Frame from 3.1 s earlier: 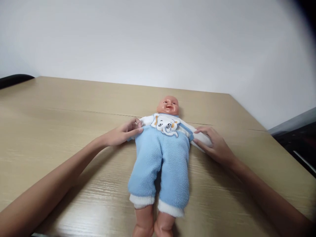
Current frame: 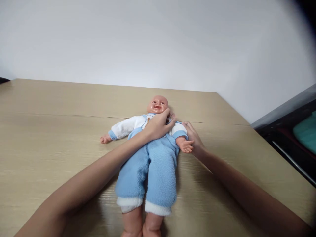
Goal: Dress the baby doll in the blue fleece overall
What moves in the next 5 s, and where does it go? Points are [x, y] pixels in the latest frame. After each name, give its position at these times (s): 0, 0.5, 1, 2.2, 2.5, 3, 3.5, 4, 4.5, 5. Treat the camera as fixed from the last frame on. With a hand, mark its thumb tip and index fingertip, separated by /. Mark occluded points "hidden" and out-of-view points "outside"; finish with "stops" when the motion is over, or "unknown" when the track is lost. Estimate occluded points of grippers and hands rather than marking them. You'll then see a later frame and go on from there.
left hand: [175, 120]/[174, 118] [170, 115]/[170, 112] [167, 116]/[170, 113] [168, 116]/[166, 113] [174, 120]/[173, 118] [181, 134]/[173, 135] [178, 132]/[181, 127] [185, 135]/[187, 125] [181, 133]/[184, 123] [173, 119]/[173, 109]

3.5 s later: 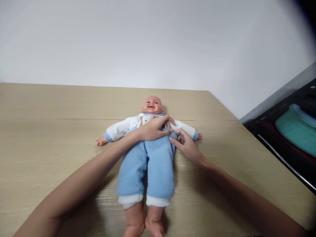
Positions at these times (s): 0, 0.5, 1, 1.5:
left hand: [172, 130]/[175, 125] [179, 132]/[181, 123] [174, 131]/[178, 122] [167, 117]/[167, 108]
right hand: [169, 137]/[173, 137] [188, 140]/[189, 130] [183, 140]/[190, 124] [167, 144]/[163, 141]

